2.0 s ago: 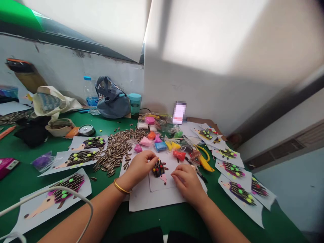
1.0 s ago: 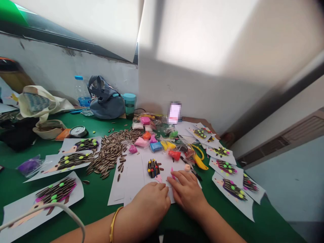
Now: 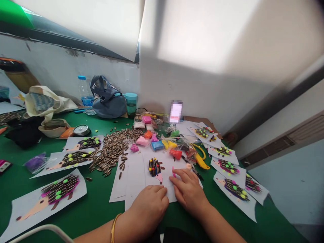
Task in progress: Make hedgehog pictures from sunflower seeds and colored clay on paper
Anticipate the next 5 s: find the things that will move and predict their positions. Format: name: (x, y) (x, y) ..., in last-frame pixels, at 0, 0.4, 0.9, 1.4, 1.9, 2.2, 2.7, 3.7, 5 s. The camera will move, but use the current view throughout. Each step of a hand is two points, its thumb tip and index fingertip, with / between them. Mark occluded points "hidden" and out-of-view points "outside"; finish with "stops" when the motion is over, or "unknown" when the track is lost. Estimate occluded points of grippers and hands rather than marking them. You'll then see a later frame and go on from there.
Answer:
left hand: (165, 203)/(164, 203) (166, 203)/(165, 203) (166, 202)/(166, 202) (166, 202)/(165, 203) (165, 203)/(165, 203) (164, 202)/(163, 204) (157, 204)/(158, 204) (158, 203)/(161, 203) (143, 196)/(147, 197)
right hand: (176, 185)/(169, 179) (176, 186)/(168, 180) (174, 189)/(165, 183) (175, 187)/(167, 183) (175, 188)/(167, 184) (176, 188)/(167, 177) (174, 194)/(163, 185) (169, 193)/(162, 188) (177, 188)/(168, 176)

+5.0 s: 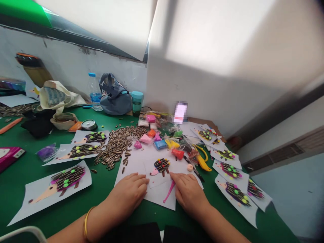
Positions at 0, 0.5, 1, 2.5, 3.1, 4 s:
left hand: (144, 191)/(148, 192) (149, 166)/(148, 167) stops
right hand: (178, 186)/(169, 174) (159, 191)/(153, 184) (159, 190)/(152, 185) (164, 177)/(153, 175) (161, 187)/(155, 176) (163, 176)/(153, 172)

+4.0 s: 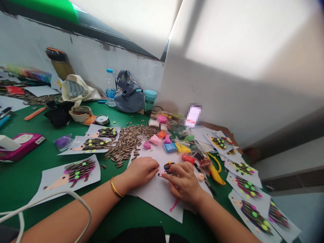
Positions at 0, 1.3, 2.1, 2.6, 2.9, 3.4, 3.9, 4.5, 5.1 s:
left hand: (157, 170)/(158, 171) (157, 171)/(158, 172) (157, 171)/(158, 172) (157, 171)/(158, 172) (157, 171)/(158, 172) (157, 171)/(158, 172) (155, 167)/(157, 167) (158, 162)/(156, 163) (164, 154)/(163, 155)
right hand: (171, 181)/(162, 176) (172, 182)/(165, 178) (169, 183)/(162, 179) (170, 181)/(162, 176) (170, 181)/(162, 176) (174, 178)/(166, 172) (188, 173)/(181, 166) (191, 173)/(185, 166) (189, 171)/(184, 167)

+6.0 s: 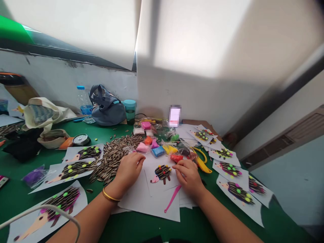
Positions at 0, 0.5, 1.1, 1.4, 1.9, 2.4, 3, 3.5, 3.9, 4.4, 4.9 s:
bag of red clay: (177, 158) (177, 158) (177, 158) (177, 158) (176, 158) (164, 168) (165, 170) (167, 169) (175, 159) (179, 160) (179, 160)
left hand: (143, 159)/(144, 161) (144, 161)/(142, 167) (144, 164)/(145, 165) (145, 163)/(144, 166) (148, 164)/(147, 166) (156, 168)/(157, 169) (157, 173)/(164, 167) (159, 176)/(163, 163) (148, 169)/(149, 166) (148, 170)/(147, 169) (147, 172)/(146, 169)
right hand: (178, 169)/(172, 168) (177, 169)/(172, 168) (178, 169)/(173, 168) (179, 168)/(173, 167) (177, 160)/(177, 155) (168, 171)/(165, 164) (167, 173)/(164, 169) (169, 169)/(166, 165) (178, 159)/(177, 157) (184, 172)/(180, 168) (182, 176)/(177, 169)

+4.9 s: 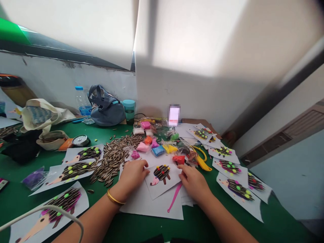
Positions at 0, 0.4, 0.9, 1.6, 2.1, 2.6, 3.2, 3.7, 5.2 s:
small hedgehog picture card: (162, 175) (159, 179) (157, 183) (166, 185) (209, 143) (213, 142) (216, 146) stops
pink plastic clay knife: (175, 197) (175, 197) (175, 197) (175, 197) (175, 197) (175, 197) (175, 197) (173, 209) hidden
black pen: hidden hidden (198, 173) (198, 173) (198, 173) (198, 173) (198, 173) (198, 173) (182, 161)
left hand: (147, 171)/(147, 169) (144, 172)/(143, 173) (142, 174)/(141, 175) (144, 169)/(140, 175) (145, 168)/(139, 175) (146, 169)/(140, 174) (152, 179)/(148, 174) (150, 178)/(151, 167) (167, 214)/(173, 184)
right hand: (182, 174)/(177, 168) (179, 176)/(174, 167) (175, 177)/(169, 166) (182, 178)/(176, 171) (219, 148)/(219, 143) (222, 141)/(224, 139) (188, 163)/(184, 158) (174, 196)/(170, 188) (184, 164)/(181, 164)

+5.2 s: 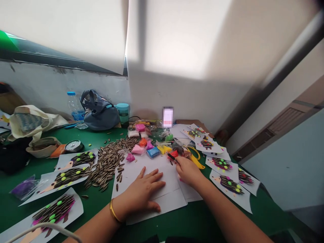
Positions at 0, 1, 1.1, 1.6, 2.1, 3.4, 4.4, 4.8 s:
black pen: (176, 161) (178, 162) (178, 162) (160, 169) (160, 174) (118, 191) (177, 174) (175, 169)
left hand: (162, 214)/(167, 184) (162, 211)/(166, 184) (162, 210)/(166, 184) (156, 173)/(157, 166) (151, 166)/(153, 166) (151, 172)/(153, 169) (147, 189)/(149, 171) (149, 188)/(150, 171)
right hand: (179, 164)/(176, 164) (180, 165)/(180, 161) (178, 165)/(180, 159) (161, 172)/(158, 165) (177, 180)/(163, 183) (121, 212)/(109, 200) (175, 175)/(170, 165) (169, 167)/(164, 164)

